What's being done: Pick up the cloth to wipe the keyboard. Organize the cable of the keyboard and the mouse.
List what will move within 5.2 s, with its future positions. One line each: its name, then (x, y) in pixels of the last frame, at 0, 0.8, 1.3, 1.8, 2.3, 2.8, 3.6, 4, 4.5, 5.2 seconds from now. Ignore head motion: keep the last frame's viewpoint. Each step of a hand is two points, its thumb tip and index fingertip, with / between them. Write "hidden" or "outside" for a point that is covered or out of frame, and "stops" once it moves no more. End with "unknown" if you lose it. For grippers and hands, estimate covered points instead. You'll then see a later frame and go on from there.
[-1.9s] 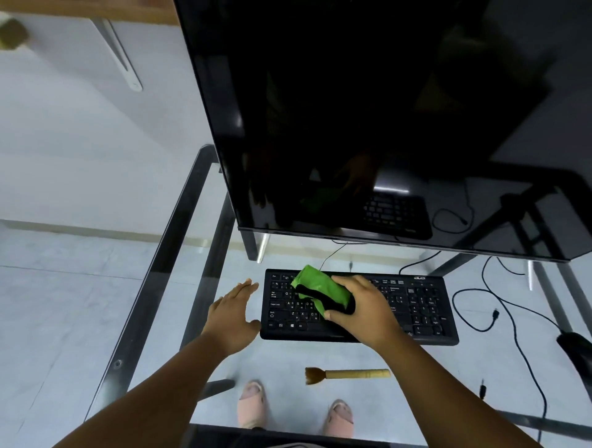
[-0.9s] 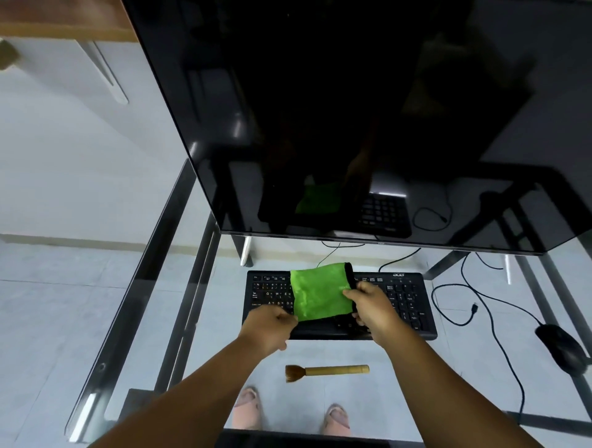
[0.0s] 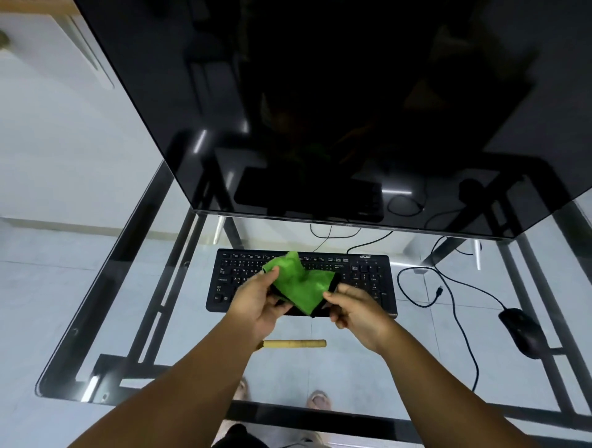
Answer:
green cloth with black edge: (300, 283) (222, 348) (234, 351) (239, 335) stops
black keyboard: (302, 282) (302, 282) (302, 282) (298, 284) (299, 284) (303, 272) (306, 245) stops
black wired mouse: (524, 333) (524, 333) (524, 333) (524, 333) (524, 333) (524, 333) (524, 333) (524, 333) (524, 333) (513, 327)
left hand: (282, 271)/(285, 270) (230, 341)/(237, 322) (241, 340)/(233, 319) (234, 316)/(208, 293) (252, 310)/(219, 274) (249, 298)/(220, 258) (253, 263)/(230, 227) (252, 261)/(231, 228) (298, 263)/(286, 233) (403, 282)/(391, 253)
right hand: (325, 297)/(318, 297) (291, 349)/(296, 347) (273, 354)/(287, 353) (308, 306)/(319, 301) (344, 327)/(384, 273) (352, 311)/(386, 270) (349, 276)/(381, 243) (349, 274)/(383, 241) (373, 261)/(403, 239) (508, 326)/(521, 303)

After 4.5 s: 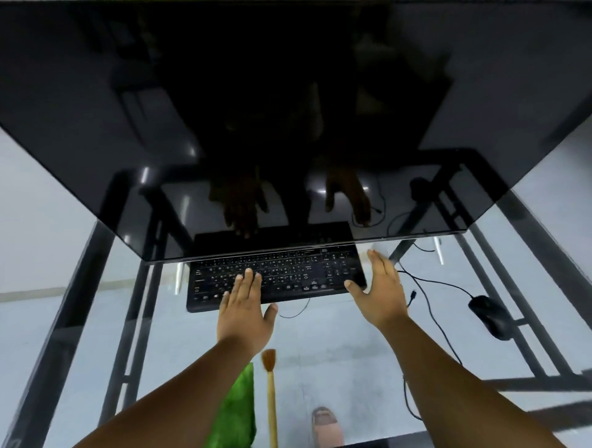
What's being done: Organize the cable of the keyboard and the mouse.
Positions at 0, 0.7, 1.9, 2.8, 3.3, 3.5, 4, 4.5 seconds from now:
black wired mouse: (492, 317) (494, 313) (426, 248) (430, 251) (437, 255) stops
black USB cable: (438, 325) (438, 325) (438, 325) (438, 325) (446, 332) (440, 319) (427, 292) (420, 301)
left hand: (274, 298)/(256, 268) (381, 294)/(364, 266) (336, 284)/(316, 259) (339, 283)/(319, 258) (346, 298)/(330, 272) (354, 305)/(339, 281) (359, 279)/(359, 286) (300, 245)/(317, 257)
right hand: (349, 280)/(372, 251) (482, 315)/(487, 290) (407, 256)/(429, 248) (413, 259)/(432, 251) (417, 290)/(419, 295) (415, 283)/(413, 285) (398, 249)/(399, 251) (379, 268)/(377, 271)

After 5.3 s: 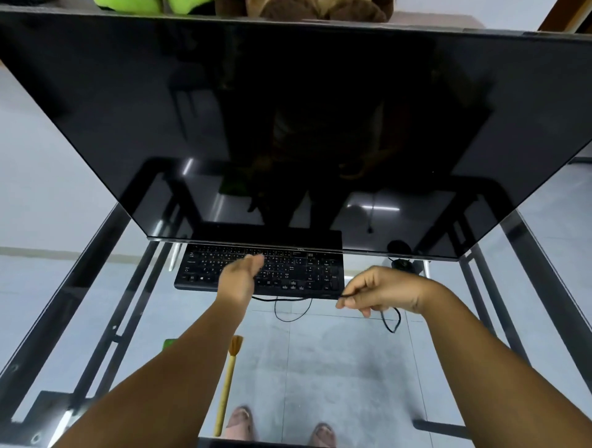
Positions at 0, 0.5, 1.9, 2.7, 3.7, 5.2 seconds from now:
black USB cable: (324, 297) (329, 254) (307, 295) (309, 289) stops
left hand: (258, 258)/(259, 258) (302, 297)/(319, 325) (283, 272)/(285, 272) (300, 267)/(300, 283) (303, 258)/(309, 273) (294, 277)/(302, 287)
right hand: (342, 304)/(337, 306) (348, 236)/(350, 241) (347, 285)/(338, 292) (337, 275)/(335, 273) (338, 271)/(340, 270) (332, 286)/(333, 299)

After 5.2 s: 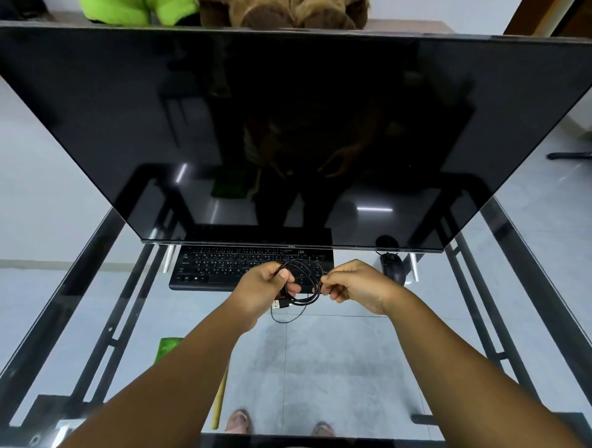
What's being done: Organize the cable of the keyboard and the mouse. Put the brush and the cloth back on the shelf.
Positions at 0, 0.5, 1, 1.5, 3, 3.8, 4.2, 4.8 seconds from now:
green cloth with black edge: (166, 347) (166, 347) (166, 347) (166, 347) (166, 347) (166, 347) (169, 386) (164, 319)
wooden-handled brush: (222, 390) (222, 390) (222, 390) (222, 390) (222, 390) (222, 390) (53, 425) (46, 361)
black USB cable: (300, 282) (301, 278) (316, 273) (343, 271) (360, 270) (353, 270) stops
left hand: (284, 271)/(292, 281) (286, 270)/(294, 278) (304, 275)/(307, 272) (333, 273)/(326, 269) (348, 273)/(344, 265) (183, 324)/(163, 315) (181, 368)/(162, 364) (180, 293)/(171, 290)
right hand: (320, 278)/(321, 291) (321, 269)/(316, 266) (328, 278)/(333, 276) (350, 281)/(356, 282) (374, 307)/(375, 284) (239, 342)/(253, 342) (224, 365)/(232, 370) (232, 287)/(238, 285)

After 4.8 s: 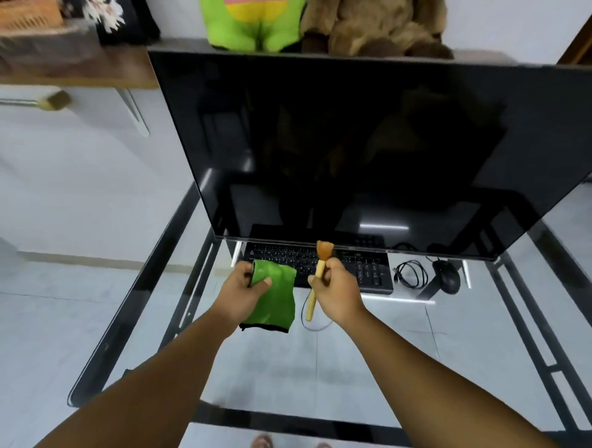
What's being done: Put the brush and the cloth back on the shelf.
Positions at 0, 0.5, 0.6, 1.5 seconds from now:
green cloth with black edge: (271, 296) (187, 152) (151, 110) (126, 43)
wooden-handled brush: (317, 280) (253, 149) (223, 111) (182, 50)
left hand: (270, 278)/(262, 275) (175, 129)/(170, 123) (137, 82)/(134, 76) (136, 44)/(115, 19)
right hand: (313, 276)/(319, 274) (243, 145)/(250, 124) (213, 106)/(225, 89) (167, 43)/(189, 40)

